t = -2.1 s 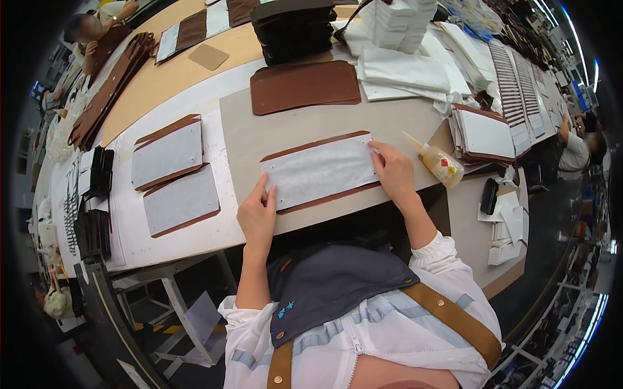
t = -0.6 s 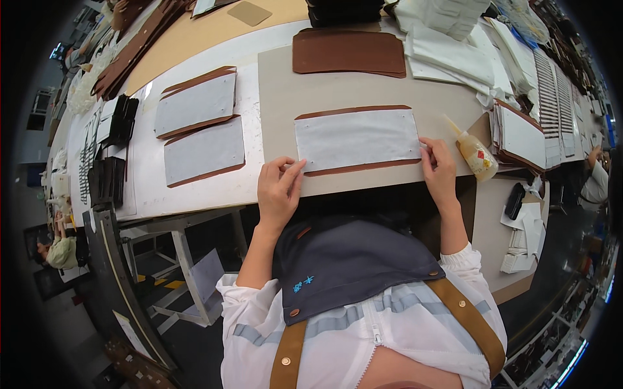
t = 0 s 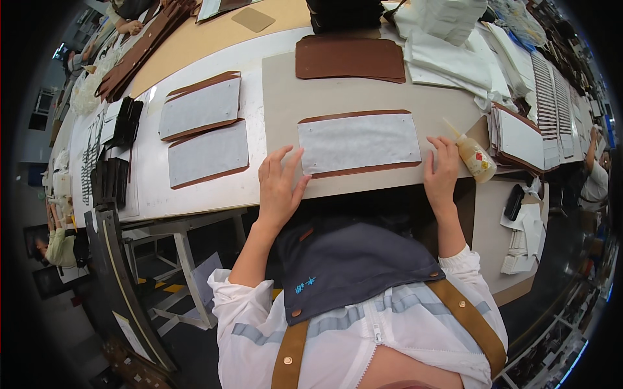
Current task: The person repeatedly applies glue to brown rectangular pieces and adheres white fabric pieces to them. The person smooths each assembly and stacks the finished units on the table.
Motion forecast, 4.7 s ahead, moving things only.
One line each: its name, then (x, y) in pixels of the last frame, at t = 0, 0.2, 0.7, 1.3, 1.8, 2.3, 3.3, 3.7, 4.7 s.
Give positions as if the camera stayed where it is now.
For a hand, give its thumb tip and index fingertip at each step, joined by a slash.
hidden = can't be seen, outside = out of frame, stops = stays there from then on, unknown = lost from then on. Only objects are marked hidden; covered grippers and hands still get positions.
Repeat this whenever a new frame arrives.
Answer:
brown piece with white fabric lining: (359, 143) (359, 143) (359, 143) (359, 143) (279, 113) (203, 108) stops
brown rectangular piece: (350, 57) (350, 57) (350, 57) (350, 57) (350, 57) (350, 57) (355, 56) (367, 121) (367, 148)
glue squeeze bottle: (475, 158) (475, 158) (475, 158) (475, 158) (475, 158) (475, 158) (475, 158) (469, 157) (463, 145)
left hand: (304, 172)/(304, 149) (331, 153)/(332, 125) (340, 160)/(321, 123) (275, 134)/(281, 129) (211, 106)/(215, 111) (177, 95)/(162, 92) (329, 74)/(327, 71) (341, 147)/(347, 142) (293, 158)/(297, 149)
right hand: (431, 153)/(428, 138) (377, 149)/(375, 123) (372, 159)/(396, 119) (419, 145)/(421, 120) (418, 145)/(423, 122) (415, 146)/(421, 125) (470, 160)/(485, 146) (469, 172)/(489, 161) (463, 146)/(478, 146)

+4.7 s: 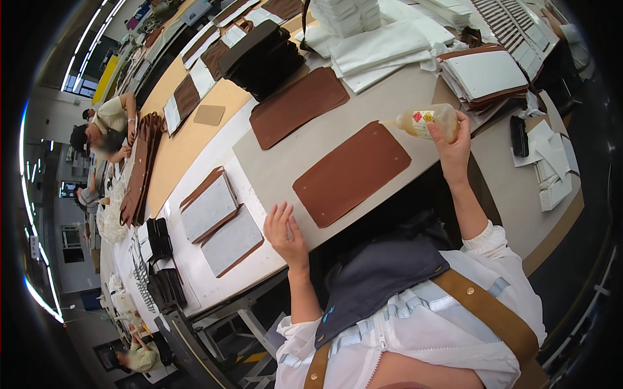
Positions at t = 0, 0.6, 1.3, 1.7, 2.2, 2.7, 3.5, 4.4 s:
glue squeeze bottle: (428, 123) (423, 125) (408, 136) (381, 151) (339, 176) (310, 161) (311, 168) (413, 81)
left hand: (294, 217)/(293, 208) (282, 226)/(281, 232) (281, 225)/(281, 231) (281, 226)/(282, 231) (284, 225)/(284, 230) (282, 225)/(283, 226) (278, 226)/(276, 223) (276, 228)/(274, 224)
right hand: (428, 124)/(446, 112) (426, 126)/(446, 115) (406, 140)/(430, 123) (380, 159)/(406, 134) (343, 184)/(360, 153) (323, 163)/(326, 129) (324, 164)/(317, 134) (425, 69)/(421, 60)

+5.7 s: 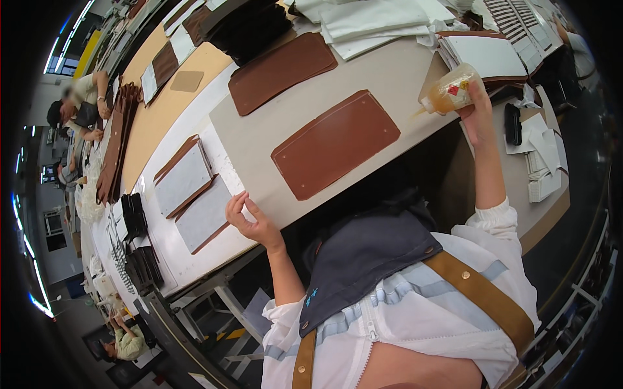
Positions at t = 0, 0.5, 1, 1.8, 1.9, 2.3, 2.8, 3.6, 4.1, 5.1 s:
white fabric piece: hidden hidden hidden hidden hidden hidden hidden (381, 18) outside (336, 165)
glue squeeze bottle: (450, 91) (452, 148) (437, 159) (356, 201) (343, 207) (425, 104) (440, 101) stops
left hand: (247, 200)/(247, 196) (246, 200)/(245, 195) (246, 199)/(245, 195) (252, 198)/(250, 194) (252, 198)/(251, 194) (250, 199)/(249, 195) (251, 200)/(249, 197) (248, 199)/(248, 196) (244, 175)/(216, 164) (252, 166)/(272, 172)
right hand: (471, 83)/(457, 73) (456, 151)/(476, 140) (434, 166)/(461, 148) (355, 215)/(379, 182) (345, 222)/(367, 186) (452, 116)/(444, 100) (438, 69)/(450, 56) (347, 27)/(352, 26) outside (397, 134)/(392, 135)

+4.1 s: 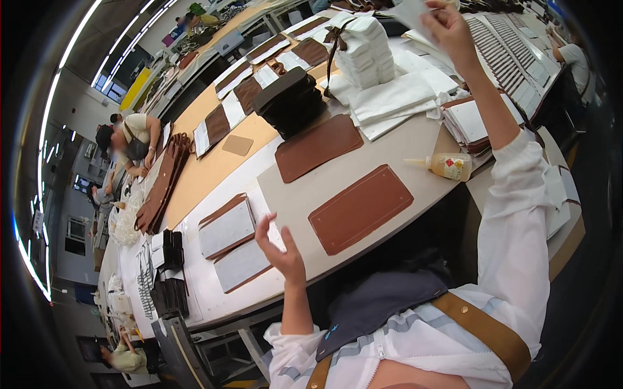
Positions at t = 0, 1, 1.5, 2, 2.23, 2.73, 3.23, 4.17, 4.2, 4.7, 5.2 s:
white fabric piece: (411, 14) (360, 224) (364, 231) (368, 219) (363, 210) stops
left hand: (287, 226)/(266, 214) (296, 219)/(310, 227) (307, 232)/(319, 238) (326, 245)/(312, 227) (327, 236)/(319, 221) stops
right hand: (424, 22)/(424, 17) (408, 197)/(405, 199) (401, 202)/(396, 201) (404, 187)/(399, 185) (397, 177)/(395, 176) (394, 172)/(396, 173) (396, 173)/(397, 171) (400, 178)/(397, 166) (400, 178)/(397, 166) (400, 180)/(397, 174) (399, 181)/(397, 174)

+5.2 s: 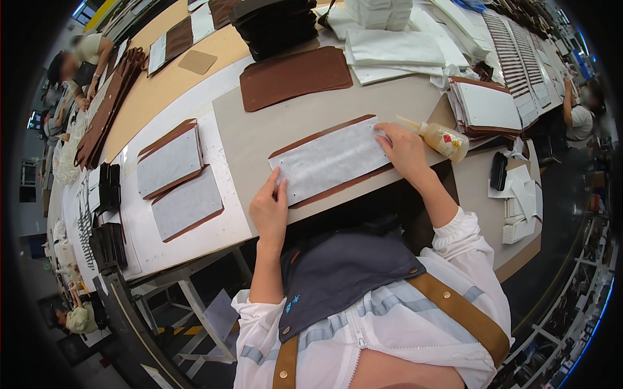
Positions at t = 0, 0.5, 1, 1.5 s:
left hand: (283, 182)/(277, 169) (282, 184)/(276, 170) (281, 185)/(275, 169) (292, 209)/(286, 189)
right hand: (380, 138)/(379, 129) (386, 140)/(383, 130) (394, 153)/(391, 144) (319, 208)/(307, 175)

